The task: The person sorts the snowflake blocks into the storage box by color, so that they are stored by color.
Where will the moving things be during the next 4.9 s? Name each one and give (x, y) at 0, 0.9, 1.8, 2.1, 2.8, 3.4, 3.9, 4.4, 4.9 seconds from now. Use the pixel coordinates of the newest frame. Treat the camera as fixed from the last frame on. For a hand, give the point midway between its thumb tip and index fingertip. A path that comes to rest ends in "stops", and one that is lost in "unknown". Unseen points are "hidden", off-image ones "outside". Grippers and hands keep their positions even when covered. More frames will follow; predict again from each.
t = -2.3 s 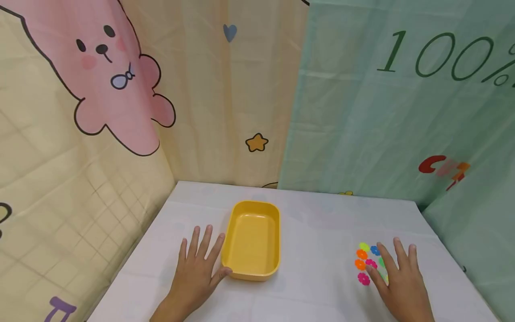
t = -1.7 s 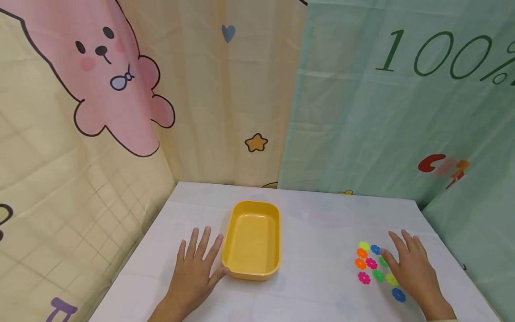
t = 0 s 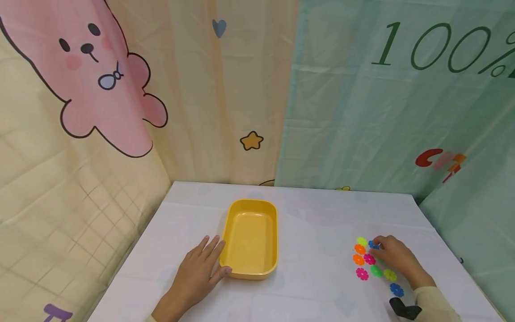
pink snowflake block: (369, 259) (368, 258) (371, 257) (355, 237) (296, 211) (253, 208) (244, 215) (242, 219) (238, 220)
right hand: (371, 251) (366, 261) (369, 252) (355, 232) (296, 207) (253, 205) (245, 213) stops

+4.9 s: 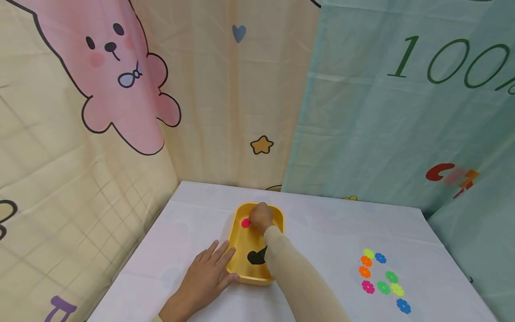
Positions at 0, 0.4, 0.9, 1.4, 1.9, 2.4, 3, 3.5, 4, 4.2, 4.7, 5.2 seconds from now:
pink snowflake block: (368, 287) (368, 287) (368, 287) (368, 287) (368, 287) (368, 287) (366, 284) (366, 284) (361, 287) (355, 280) (334, 248) (314, 231)
right hand: (251, 216) (253, 214) (292, 205) (336, 232) (364, 257) (368, 282) (367, 290) (367, 291) (363, 287) (358, 279) (338, 247) (317, 228)

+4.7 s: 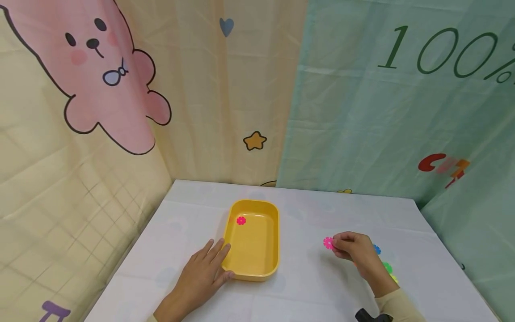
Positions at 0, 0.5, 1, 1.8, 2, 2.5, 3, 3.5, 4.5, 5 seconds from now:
pink snowflake block: (328, 242) (308, 226) (286, 211) (260, 207) (258, 208) (252, 217) stops
right hand: (332, 241) (311, 222) (289, 208) (261, 205) (257, 207) (254, 214) (253, 216) (253, 216) (263, 214) (302, 225)

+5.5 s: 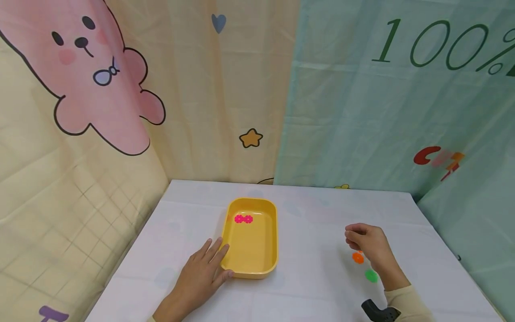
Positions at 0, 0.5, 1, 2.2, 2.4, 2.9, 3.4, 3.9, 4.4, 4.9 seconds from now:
blue snowflake block: (372, 244) (372, 244) (372, 244) (371, 241) (371, 242) (371, 246) (360, 228) (331, 211) (305, 202) (281, 198)
right hand: (344, 232) (369, 242) (378, 244) (371, 245) (372, 247) (373, 247) (365, 227) (335, 210) (308, 200) (282, 196)

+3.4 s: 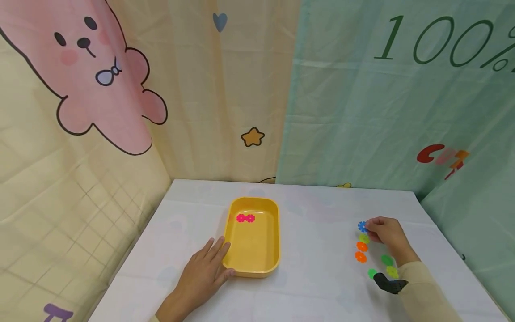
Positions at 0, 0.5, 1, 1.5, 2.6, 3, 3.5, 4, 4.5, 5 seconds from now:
blue snowflake block: (363, 227) (334, 210) (307, 201) (283, 197) (245, 215) (241, 226) stops
left hand: (229, 259) (229, 259) (229, 259) (229, 259) (227, 259) (220, 254) (209, 258) (210, 265) stops
right hand: (367, 226) (338, 209) (310, 199) (284, 195) (246, 214) (242, 226) (240, 228) (239, 227) (248, 213) (309, 211)

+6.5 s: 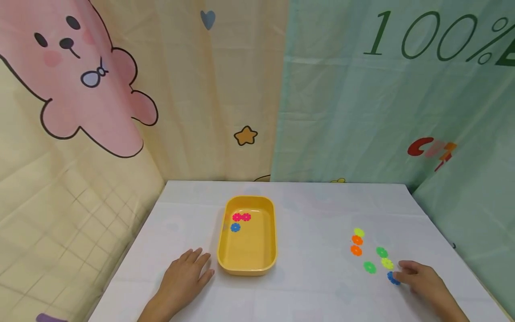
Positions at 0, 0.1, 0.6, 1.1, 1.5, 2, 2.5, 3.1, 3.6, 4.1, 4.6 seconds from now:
blue snowflake block: (394, 278) (394, 278) (393, 277) (391, 278) (376, 270) (355, 250) (325, 226) (304, 209) (290, 202) (270, 201) (255, 206)
right hand: (396, 271) (394, 274) (391, 281) (391, 279) (380, 268) (360, 248) (328, 223) (306, 205) (291, 198) (271, 198) (254, 203)

